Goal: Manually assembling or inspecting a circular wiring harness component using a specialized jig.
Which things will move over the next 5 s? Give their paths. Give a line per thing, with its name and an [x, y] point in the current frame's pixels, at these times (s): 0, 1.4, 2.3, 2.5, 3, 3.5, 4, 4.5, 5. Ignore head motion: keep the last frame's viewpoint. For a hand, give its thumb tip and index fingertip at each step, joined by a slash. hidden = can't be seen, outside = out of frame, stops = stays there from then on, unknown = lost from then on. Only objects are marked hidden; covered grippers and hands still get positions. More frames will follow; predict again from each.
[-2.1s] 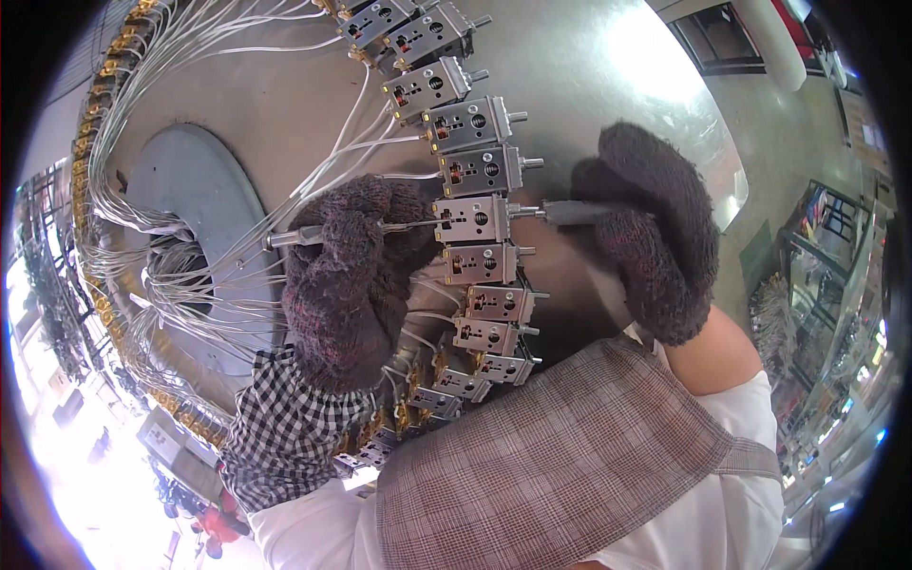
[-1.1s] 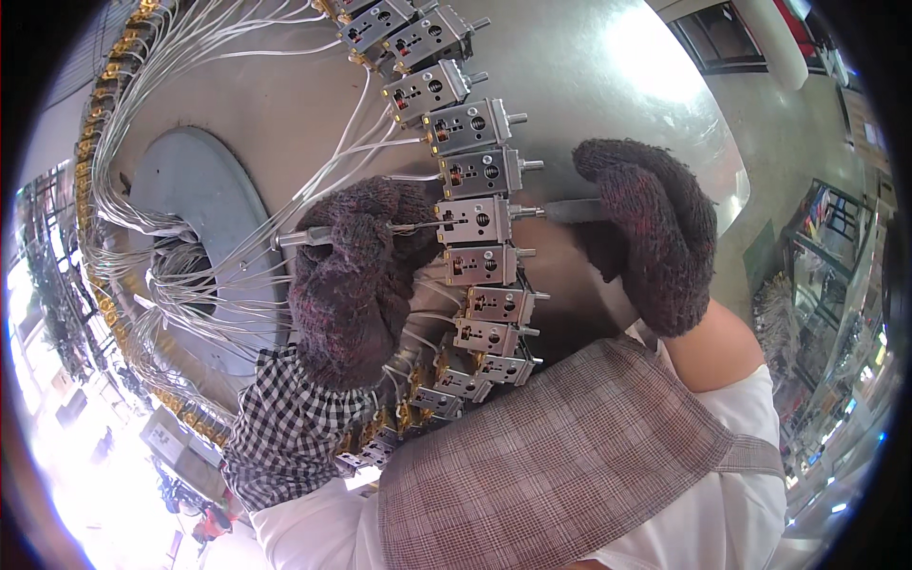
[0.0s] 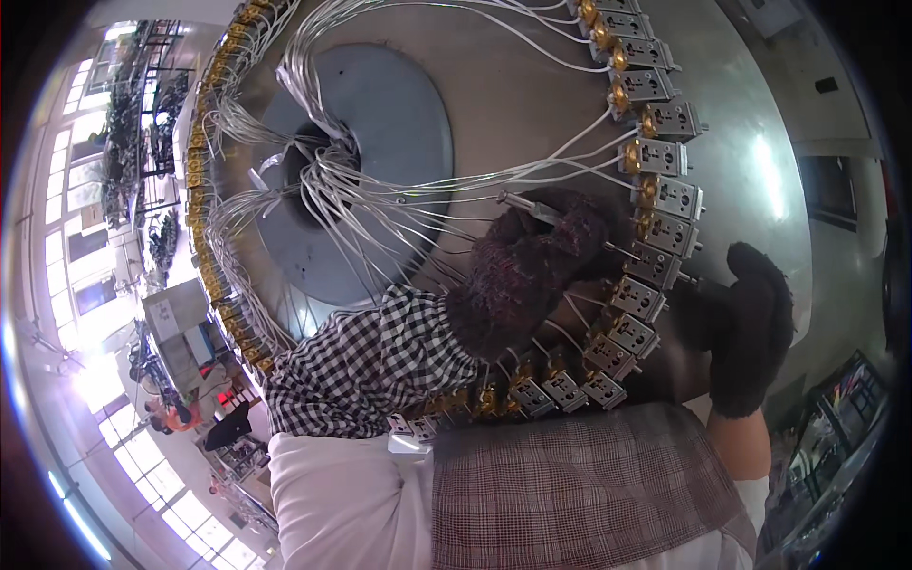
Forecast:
slim silver screwdriver: [567, 225] [746, 217] [746, 212] [731, 214] [755, 225] [720, 222] [709, 239] [716, 241] [722, 237]
gray-handled screwdriver: [710, 288] [791, 256] [801, 248] [795, 248] [792, 259] [767, 257] [755, 271] [768, 273] [771, 269]
left hand: [574, 225]/[599, 216] [753, 210]/[752, 215] [747, 210]/[750, 206] [728, 209]/[737, 205] [757, 223]/[757, 216] [721, 218]/[728, 216] [719, 236]/[716, 235] [722, 236]/[727, 234] [725, 231]/[731, 231]
right hand: [750, 287]/[744, 254] [796, 268]/[806, 241] [810, 256]/[810, 234] [807, 252]/[802, 232] [803, 263]/[797, 245] [784, 264]/[777, 244] [781, 270]/[771, 252] [784, 276]/[783, 257] [787, 268]/[785, 249]

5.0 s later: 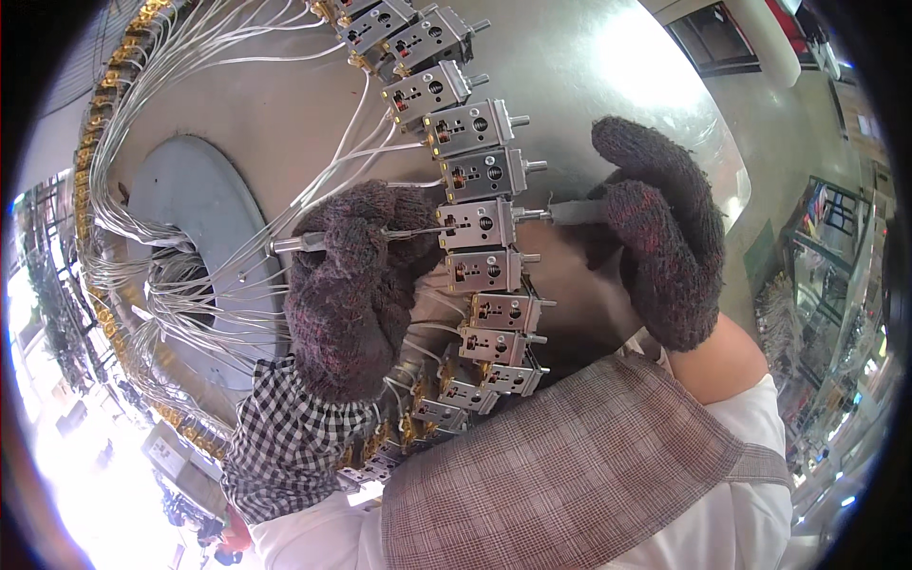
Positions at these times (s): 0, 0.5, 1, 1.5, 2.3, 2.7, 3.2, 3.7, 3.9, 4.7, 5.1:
slim silver screwdriver: [348, 239] [427, 330] [468, 325] [483, 324] [507, 330] [520, 331] [570, 334] [576, 329] [589, 341] [551, 401] [585, 421]
gray-handled screwdriver: [576, 212] [641, 295] [644, 298] [652, 297] [674, 308] [683, 311] [694, 308] [692, 302] [691, 309] [669, 378] [661, 382]
left hand: [340, 227]/[390, 202] [414, 331]/[441, 289] [475, 321]/[483, 288] [491, 321]/[504, 289] [500, 339]/[513, 288] [523, 337]/[533, 290] [576, 340]/[580, 295] [580, 337]/[580, 292] [598, 342]/[600, 293] [545, 406]/[554, 373] [591, 427]/[594, 390]
right hand: [625, 190]/[606, 143] [686, 287]/[675, 237] [677, 293]/[668, 246] [692, 280]/[668, 252] [711, 295]/[685, 267] [719, 305]/[700, 268] [728, 299]/[716, 263] [724, 283]/[701, 266] [723, 296]/[707, 266] [699, 378]/[694, 342] [687, 384]/[681, 345]

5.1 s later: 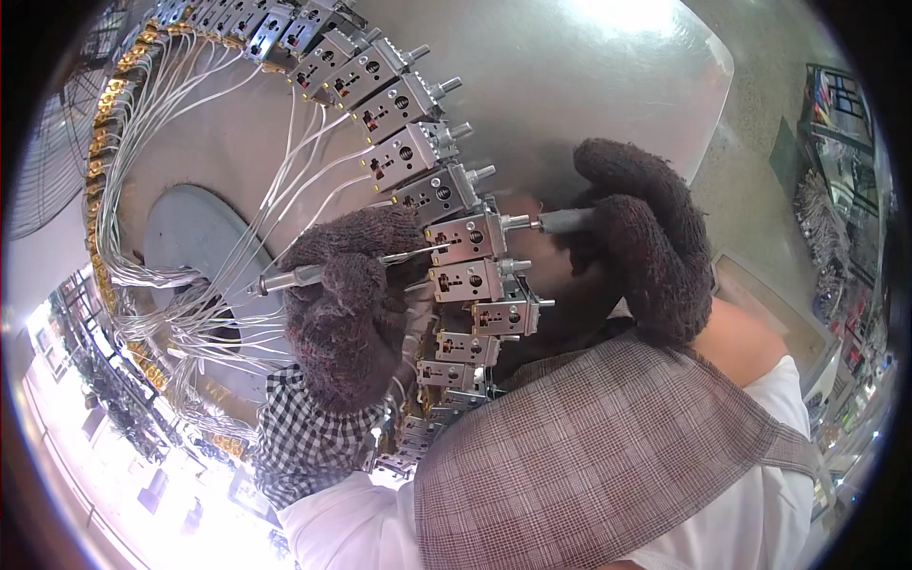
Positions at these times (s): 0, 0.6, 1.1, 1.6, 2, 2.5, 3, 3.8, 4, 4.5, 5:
slim silver screwdriver: [345, 269] [336, 259] [335, 259] [332, 254] [326, 256] [315, 262] [308, 322] [307, 351] [303, 364] [290, 375] [300, 378]
gray-handled screwdriver: [564, 221] [571, 207] [565, 205] [574, 200] [561, 204] [548, 209] [532, 257] [539, 290] [483, 338] [432, 366] [423, 375]
left hand: [340, 272]/[367, 226] [312, 261]/[349, 222] [312, 266]/[352, 226] [307, 258]/[345, 216] [302, 265]/[341, 224] [300, 273]/[324, 226] [307, 337]/[321, 283] [304, 370]/[325, 317] [295, 372]/[325, 331] [287, 378]/[313, 349] [295, 380]/[328, 356]
right hand: [609, 208]/[582, 157] [627, 181]/[588, 143] [613, 159]/[578, 153] [630, 163]/[588, 136] [623, 168]/[586, 127] [595, 168]/[561, 152] [589, 249]/[569, 166] [583, 268]/[559, 203] [530, 334]/[520, 265] [458, 373]/[444, 333] [439, 383]/[435, 344]

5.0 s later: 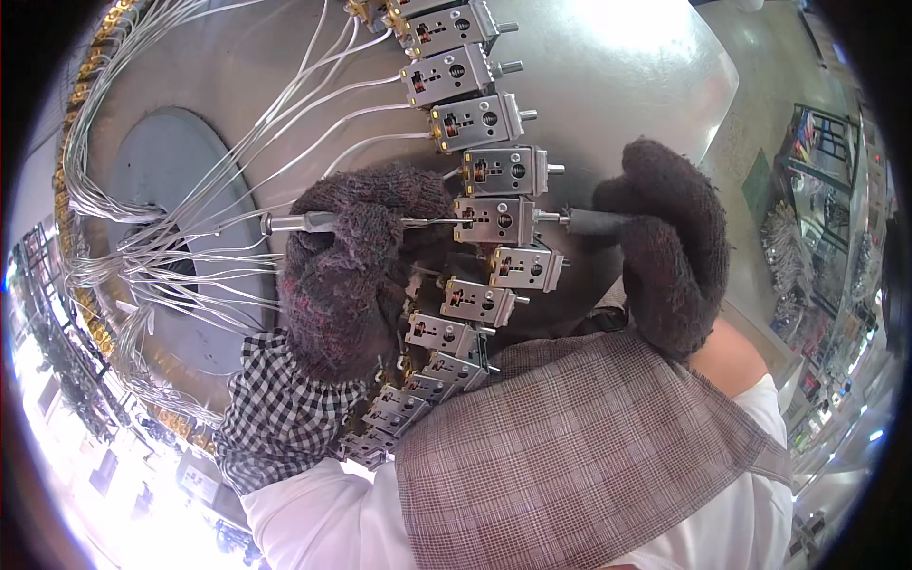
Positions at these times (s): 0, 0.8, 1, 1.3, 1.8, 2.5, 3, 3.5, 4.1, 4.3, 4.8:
slim silver screwdriver: [356, 222] [431, 221] [453, 216] [463, 222] [488, 214] [659, 301] [680, 555] outside [671, 542] [657, 529] [646, 522]
gray-handled screwdriver: [593, 222] [625, 226] [641, 228] [657, 230] [659, 226] [732, 273] [767, 466] [684, 564] [728, 471] [717, 467] [707, 466]
circular jig with wired metal components: [215, 239] [215, 239] [215, 239] [215, 239] [215, 239] [229, 268] [237, 335] [243, 375] [231, 287] stops
left hand: [360, 211]/[415, 193] [433, 222]/[472, 179] [448, 216]/[473, 168] [471, 217]/[482, 170] [495, 222]/[512, 177] [680, 308]/[670, 249] [691, 561]/[701, 523] outside [681, 550]/[691, 507] [669, 536]/[675, 496] [659, 525]/[667, 487]
right hand: [632, 223]/[622, 172] [671, 224]/[645, 183] [684, 216]/[669, 172] [696, 225]/[690, 176] [684, 227]/[677, 185] [785, 271]/[736, 223] [780, 474]/[777, 445] [700, 567]/[701, 553] [748, 472]/[753, 447] [741, 466]/[744, 441] [738, 464]/[737, 438]

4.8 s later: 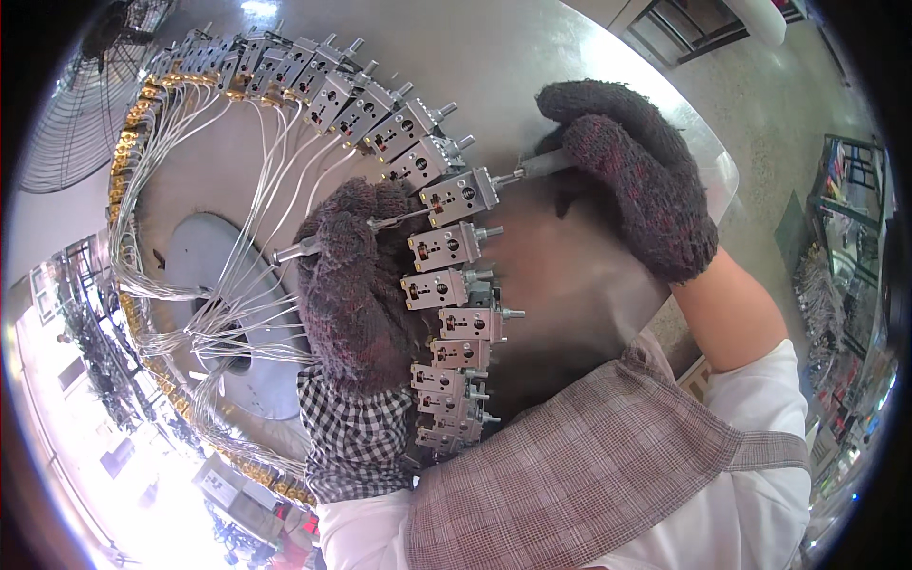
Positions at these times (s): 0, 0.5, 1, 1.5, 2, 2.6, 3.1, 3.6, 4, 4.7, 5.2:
slim silver screwdriver: [348, 235] [333, 225] [317, 237] [285, 235] [274, 253] [275, 286] [266, 297] [284, 306] [275, 307] [291, 294] [301, 294]
gray-handled screwdriver: [544, 165] [527, 159] [519, 164] [471, 163] [438, 184] [438, 214] [463, 208] [426, 262] [407, 265] [424, 257] [431, 255]
left hand: [337, 218]/[393, 194] [331, 205]/[366, 177] [306, 221]/[359, 187] [286, 213]/[326, 193] [262, 238]/[311, 212] [263, 270]/[314, 251] [254, 288]/[294, 260] [277, 302]/[305, 276] [266, 296]/[299, 272] [280, 284]/[318, 265] [293, 284]/[331, 271]
right hand: [591, 119]/[556, 100] [559, 104]/[533, 115] [553, 108]/[527, 114] [493, 98]/[482, 115] [454, 136]/[446, 132] [449, 169]/[443, 167] [479, 182]/[468, 160] [447, 239]/[441, 206] [433, 247]/[419, 209] [447, 222]/[434, 199] [445, 234]/[439, 219]

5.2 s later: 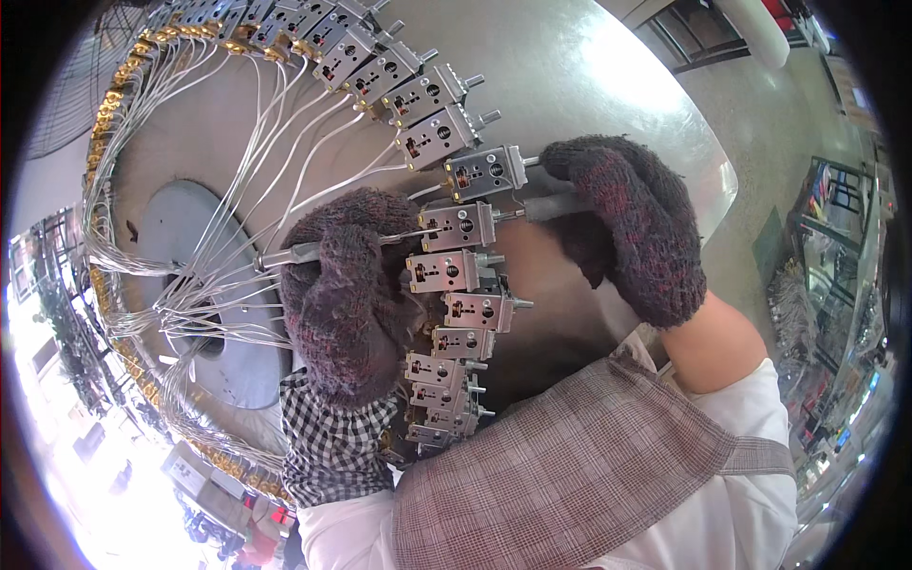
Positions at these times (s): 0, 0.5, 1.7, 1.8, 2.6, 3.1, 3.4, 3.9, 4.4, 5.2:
slim silver screwdriver: [342, 247] [354, 238] [339, 240] [338, 246] [313, 291] [309, 281] [315, 277] [296, 307] [300, 374] [312, 397]
gray-handled screwdriver: [549, 207] [551, 206] [546, 203] [548, 208] [514, 245] [506, 238] [508, 244] [514, 254] [530, 302] [490, 375]
left hand: [337, 229]/[386, 218] [349, 224]/[392, 201] [326, 230]/[376, 207] [322, 237]/[370, 212] [303, 285]/[355, 246] [301, 269]/[360, 238] [301, 264]/[352, 247] [279, 303]/[347, 258] [279, 375]/[348, 326] [294, 399]/[320, 358]
right hand: [584, 179]/[557, 164] [594, 176]/[567, 151] [594, 159]/[562, 160] [597, 161]/[562, 166] [560, 215]/[532, 189] [543, 213]/[522, 180] [545, 211]/[520, 206] [560, 228]/[535, 198] [583, 289]/[559, 238] [529, 375]/[521, 324]

